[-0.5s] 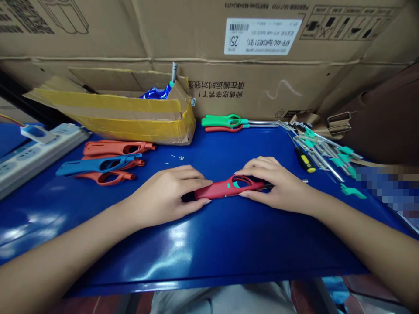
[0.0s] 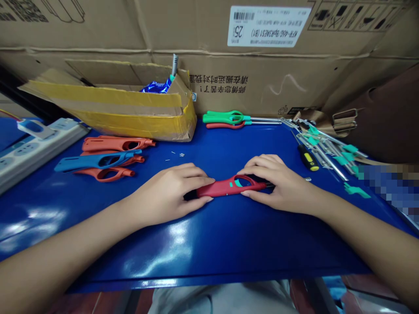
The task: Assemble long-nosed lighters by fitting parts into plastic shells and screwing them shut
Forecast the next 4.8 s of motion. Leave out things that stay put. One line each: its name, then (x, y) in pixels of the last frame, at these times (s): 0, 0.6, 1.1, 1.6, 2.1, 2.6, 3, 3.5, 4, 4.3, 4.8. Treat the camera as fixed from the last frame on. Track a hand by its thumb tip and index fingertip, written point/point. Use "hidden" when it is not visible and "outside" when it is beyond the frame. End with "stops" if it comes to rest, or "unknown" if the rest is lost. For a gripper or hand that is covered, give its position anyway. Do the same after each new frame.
red long-nosed lighter: (228, 187) (228, 186) (227, 185) (230, 183) (233, 184) (235, 185) (235, 187) (231, 190) (230, 201) (226, 189) (228, 179)
left hand: (210, 199)/(217, 186) (210, 199)/(218, 186) (210, 195)/(217, 182) (212, 192)/(217, 180) (218, 194)/(223, 185) (215, 198)/(223, 188) (214, 198)/(220, 188) (221, 204)/(226, 188) (228, 209)/(233, 197) (222, 199)/(226, 187) (221, 192)/(223, 179)
right hand: (245, 191)/(237, 178) (245, 192)/(237, 179) (245, 189)/(235, 176) (246, 191)/(243, 182) (251, 187)/(247, 184) (254, 188)/(251, 185) (254, 190)/(251, 186) (249, 192)/(248, 187) (241, 202)/(235, 196) (247, 194)/(245, 188) (253, 179)/(255, 175)

